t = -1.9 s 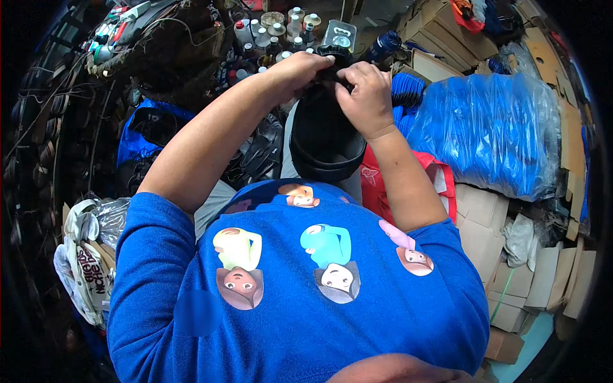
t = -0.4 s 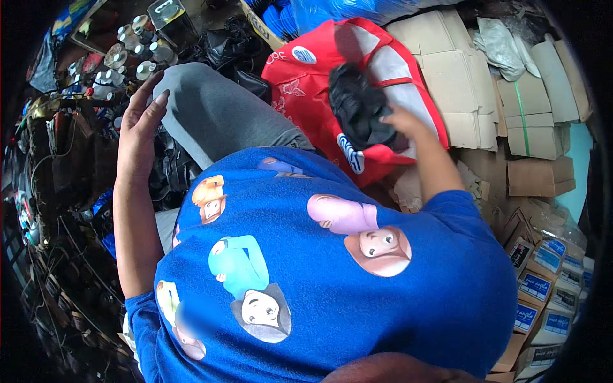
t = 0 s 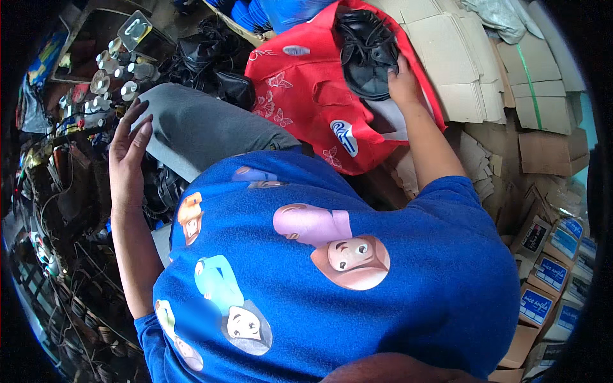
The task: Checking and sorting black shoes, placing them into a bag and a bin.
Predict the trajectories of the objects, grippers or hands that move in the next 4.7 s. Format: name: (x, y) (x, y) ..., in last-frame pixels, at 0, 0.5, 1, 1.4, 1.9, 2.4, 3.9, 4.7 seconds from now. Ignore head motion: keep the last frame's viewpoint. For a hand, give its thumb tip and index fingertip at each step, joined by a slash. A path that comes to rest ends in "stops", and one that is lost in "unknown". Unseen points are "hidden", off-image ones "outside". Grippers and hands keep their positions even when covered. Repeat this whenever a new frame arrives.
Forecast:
bundle of black laced shoe uppers: (367, 54) (273, 90) (357, 104) hidden hidden hidden hidden hidden
red tote bag: (311, 91) (359, 97) (223, 129) stops
black laced shoe upper: (233, 88) (233, 88) (233, 88) (233, 88) (238, 82) (226, 56) (137, 107) (118, 85)
black leather shoe upper: hidden hidden hidden hidden hidden hidden (142, 225) (152, 123)
left hand: (146, 123)/(142, 101) (192, 110)/(186, 83) (137, 135)/(130, 118) (121, 217)/(115, 209) (144, 238)/(138, 231) (142, 213)/(138, 206) (138, 264)/(134, 254) (166, 163)/(132, 156)
right hand: (388, 71)/(396, 55) (294, 111)/(299, 77) (372, 117)/(377, 108) (305, 93)/(316, 99) (246, 83)/(248, 73) (269, 40)/(252, 36) (205, 93)/(177, 96) (144, 106)/(143, 98)

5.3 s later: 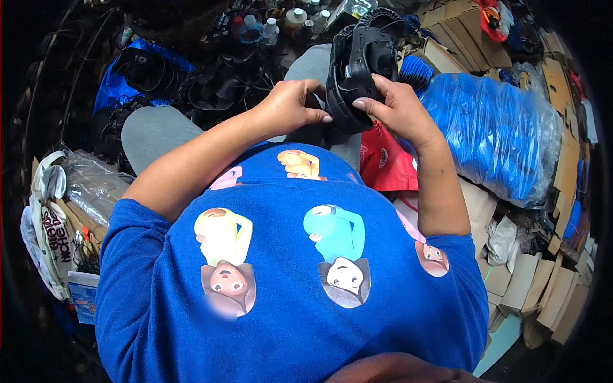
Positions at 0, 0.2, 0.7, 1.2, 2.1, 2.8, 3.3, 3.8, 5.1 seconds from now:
black laced shoe upper: (375, 53) (372, 55) (421, 42) (397, 65) (362, 64) (340, 63) (336, 60) (351, 66) (353, 73)
black leather shoe upper: (343, 91) (341, 100) (352, 83) (352, 81) (331, 92) (309, 64) (303, 75) (304, 72) (313, 74)
left hand: (327, 121)/(325, 96) (332, 84)/(327, 77) (344, 53)/(331, 45) (335, 55)/(325, 53) (326, 51)/(314, 48) (330, 136)/(324, 103) (320, 137)/(319, 119) (331, 144)/(311, 125) (350, 138)/(344, 122)
right hand: (358, 104)/(358, 90) (357, 103)/(359, 90) (400, 62)/(404, 45) (377, 97)/(372, 84) (324, 127)/(341, 88) (375, 120)/(377, 110) (353, 67)/(347, 66) (416, 64)/(405, 59) (357, 43)/(365, 41)

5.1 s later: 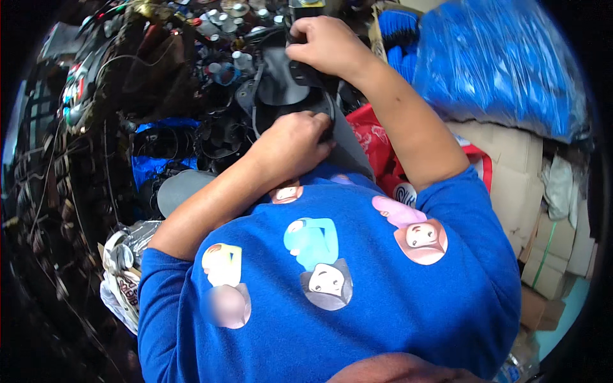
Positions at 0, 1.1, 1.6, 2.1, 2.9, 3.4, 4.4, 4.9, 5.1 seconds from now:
black laced shoe upper: (292, 86) (292, 84) (292, 99) (284, 97) (312, 75) (310, 72) (282, 80) (258, 88) (252, 94)
black leather shoe upper: (263, 105) (292, 138) (296, 143) (297, 143) (321, 117) (324, 102) (302, 114) (293, 128) (289, 134)
left hand: (330, 145)/(319, 131) outside/(251, 2) (254, 20)/(282, 41) (229, 11)/(261, 8) (291, 49)/(281, 37) (287, 43)/(285, 39) (242, 42)/(239, 31) (212, 73)/(208, 64) (210, 80)/(209, 77)
right hand: (286, 50)/(298, 39) (282, 35)/(281, 32) (273, 68)/(272, 66) (277, 61)/(267, 49) (355, 60)/(346, 45) (371, 35)/(365, 42) (252, 19)/(242, 33) (214, 35)/(222, 28) (210, 54)/(217, 45)

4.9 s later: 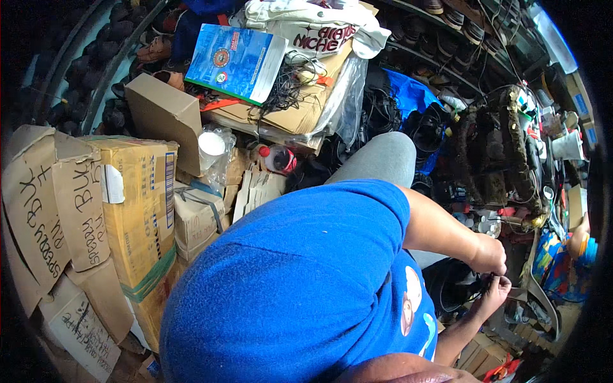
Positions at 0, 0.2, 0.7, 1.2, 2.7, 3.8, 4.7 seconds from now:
black laced shoe upper: (460, 284) (460, 282) (449, 280) (446, 288) (449, 290) stops
left hand: (486, 274)/(491, 270) (483, 268)/(484, 264) (480, 267)/(476, 265) (486, 284)/(475, 277) (486, 284)/(480, 278) (482, 272)/(479, 273) (481, 272)/(478, 268)
right hand: (499, 273)/(498, 275) (494, 273)/(495, 276) (472, 280)/(481, 281) (473, 287)/(477, 291) (480, 288)/(478, 288) (474, 293)/(474, 296) (452, 315)/(446, 317)

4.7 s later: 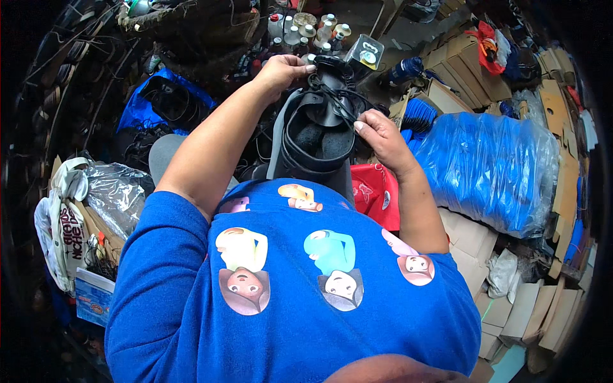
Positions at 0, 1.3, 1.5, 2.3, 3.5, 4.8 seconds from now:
black laced shoe upper: (324, 115) (97, 303) (106, 300) (109, 304) stops
black leather shoe upper: (311, 165) (114, 291) (118, 281) hidden hidden hidden
black stitched shoe upper: hidden hidden hidden hidden (239, 131) (178, 118)
left hand: (316, 68)/(312, 70) (105, 317)/(102, 320) (115, 308)/(115, 309) (192, 153)/(179, 129) (218, 111)/(229, 114) (163, 102)/(166, 90)
right hand: (357, 126)/(360, 132) (147, 191)/(147, 177) (163, 177)/(161, 169) (249, 107)/(243, 99) (282, 110)/(283, 107) (289, 135)/(293, 130)

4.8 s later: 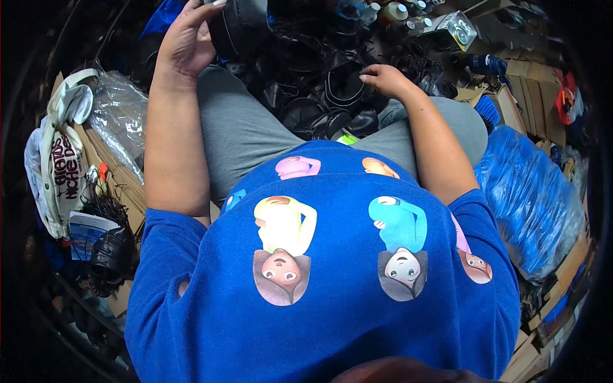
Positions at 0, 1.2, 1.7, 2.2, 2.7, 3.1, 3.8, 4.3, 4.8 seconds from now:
black stitched shoe upper: (238, 24) (229, 27) (232, 24) (289, 55) (290, 66) hidden hidden hidden hidden
black leather shoe upper: hidden (386, 54) (405, 55) (441, 48) (421, 61) (430, 57) (389, 50) (358, 78) (358, 78)
black leather shoe upper: hidden hidden hidden (347, 82) (349, 85) (353, 49) (304, 33) (267, 26) (273, 20)
left hand: outside outside outside (284, 81)/(291, 75) (345, 115)/(339, 105) (318, 19)/(335, 28) (243, 6)/(276, 5) outside outside
right hand: (360, 79)/(362, 75) (432, 38)/(406, 35) (460, 57)/(432, 47) (445, 49)/(444, 41) (420, 39)/(419, 30) (441, 39)/(439, 31) (390, 52)/(390, 39) (389, 114)/(391, 112) (366, 122)/(374, 115)

